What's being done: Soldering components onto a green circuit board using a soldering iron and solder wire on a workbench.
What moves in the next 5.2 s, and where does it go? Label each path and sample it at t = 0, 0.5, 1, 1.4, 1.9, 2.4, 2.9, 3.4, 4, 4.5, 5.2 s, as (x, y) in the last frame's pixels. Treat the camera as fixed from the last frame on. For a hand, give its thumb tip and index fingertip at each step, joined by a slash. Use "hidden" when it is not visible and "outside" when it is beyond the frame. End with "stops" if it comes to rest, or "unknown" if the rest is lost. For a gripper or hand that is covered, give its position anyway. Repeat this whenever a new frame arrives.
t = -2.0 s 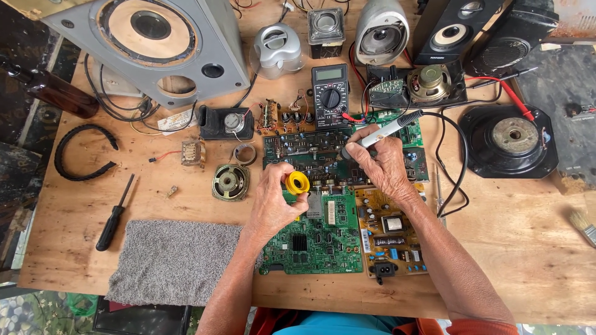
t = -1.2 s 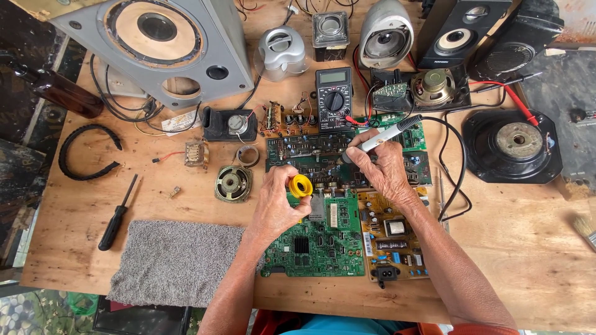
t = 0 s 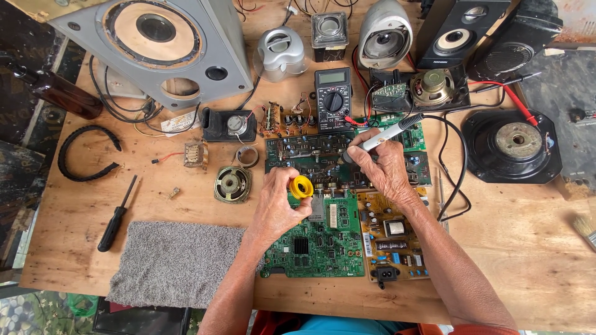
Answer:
gray soldering iron: (379, 139) (379, 139) (378, 139) (378, 139) (377, 140) (377, 139) (381, 136) (384, 129) (358, 128) (353, 130) (351, 131)
yellow solder wire spool: (301, 187) (298, 187) (298, 188) (299, 189) (299, 188) (299, 188) (289, 185) (270, 182) (267, 184) (271, 187) (276, 187)
left hand: (305, 202)/(297, 179) (303, 202)/(294, 180) (304, 202)/(295, 179) (304, 202)/(296, 181) (304, 203)/(295, 181) (303, 202)/(296, 180) (292, 197)/(284, 176) (275, 198)/(265, 175) (271, 199)/(262, 177) (275, 202)/(268, 180) (278, 203)/(273, 182)
right hand: (351, 141)/(351, 141) (350, 140)/(350, 139) (350, 141)/(350, 140) (347, 141)/(348, 139) (348, 141)/(349, 141) (348, 143)/(348, 143) (351, 144)/(349, 144) (354, 138)/(350, 140) (329, 139)/(328, 139) (325, 142)/(323, 141) (326, 143)/(326, 142)

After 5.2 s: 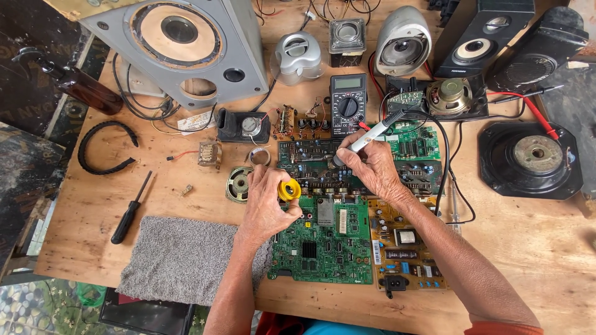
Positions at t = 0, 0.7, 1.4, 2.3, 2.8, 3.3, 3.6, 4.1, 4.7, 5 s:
right hand: (341, 149)/(341, 147) (343, 145)/(341, 144) (336, 154)/(338, 149) (340, 151)/(341, 148) (337, 152)/(338, 148) (338, 151)/(339, 148) (336, 150)/(337, 148) (337, 144)/(337, 141) (328, 150)/(336, 154) (324, 155)/(330, 149)

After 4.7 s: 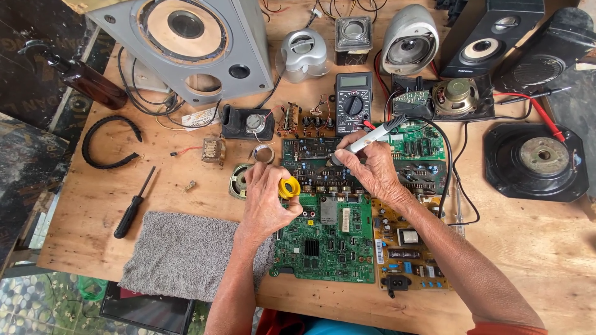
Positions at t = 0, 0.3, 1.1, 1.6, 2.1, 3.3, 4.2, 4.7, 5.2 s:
gray soldering iron: (367, 140) (366, 140) (364, 140) (366, 140) (356, 146) (352, 148) (348, 153) (347, 152) (343, 158)
yellow solder wire spool: (289, 187) (288, 187) (285, 186) (281, 187) (281, 194) (283, 193) (263, 204) (270, 203) (271, 203)
left hand: (290, 202)/(286, 181) (289, 202)/(285, 180) (288, 202)/(283, 179) (283, 203)/(277, 181) (282, 208)/(278, 187) (282, 209)/(281, 186) (265, 217)/(260, 199) (272, 216)/(268, 200) (273, 215)/(268, 202)
right hand: (333, 148)/(340, 152) (328, 153)/(334, 147) (328, 147)/(332, 141) (332, 152)/(330, 149) (323, 160)/(326, 153) (320, 171)/(318, 163) (313, 174)/(314, 174) (319, 174)/(318, 175) (312, 175)/(313, 166)

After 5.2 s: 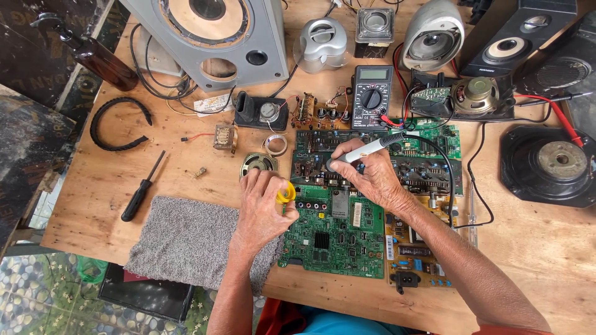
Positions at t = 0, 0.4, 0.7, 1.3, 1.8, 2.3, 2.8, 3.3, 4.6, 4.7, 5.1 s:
right hand: (332, 166)/(333, 157) (333, 154)/(334, 150) (336, 154)/(334, 150) (339, 156)/(329, 157) (332, 175)/(333, 153) (342, 165)/(339, 167) (336, 169)/(334, 169) (340, 168)/(336, 165) (337, 175)/(340, 176) (336, 178)/(338, 169) (342, 168)/(338, 170)

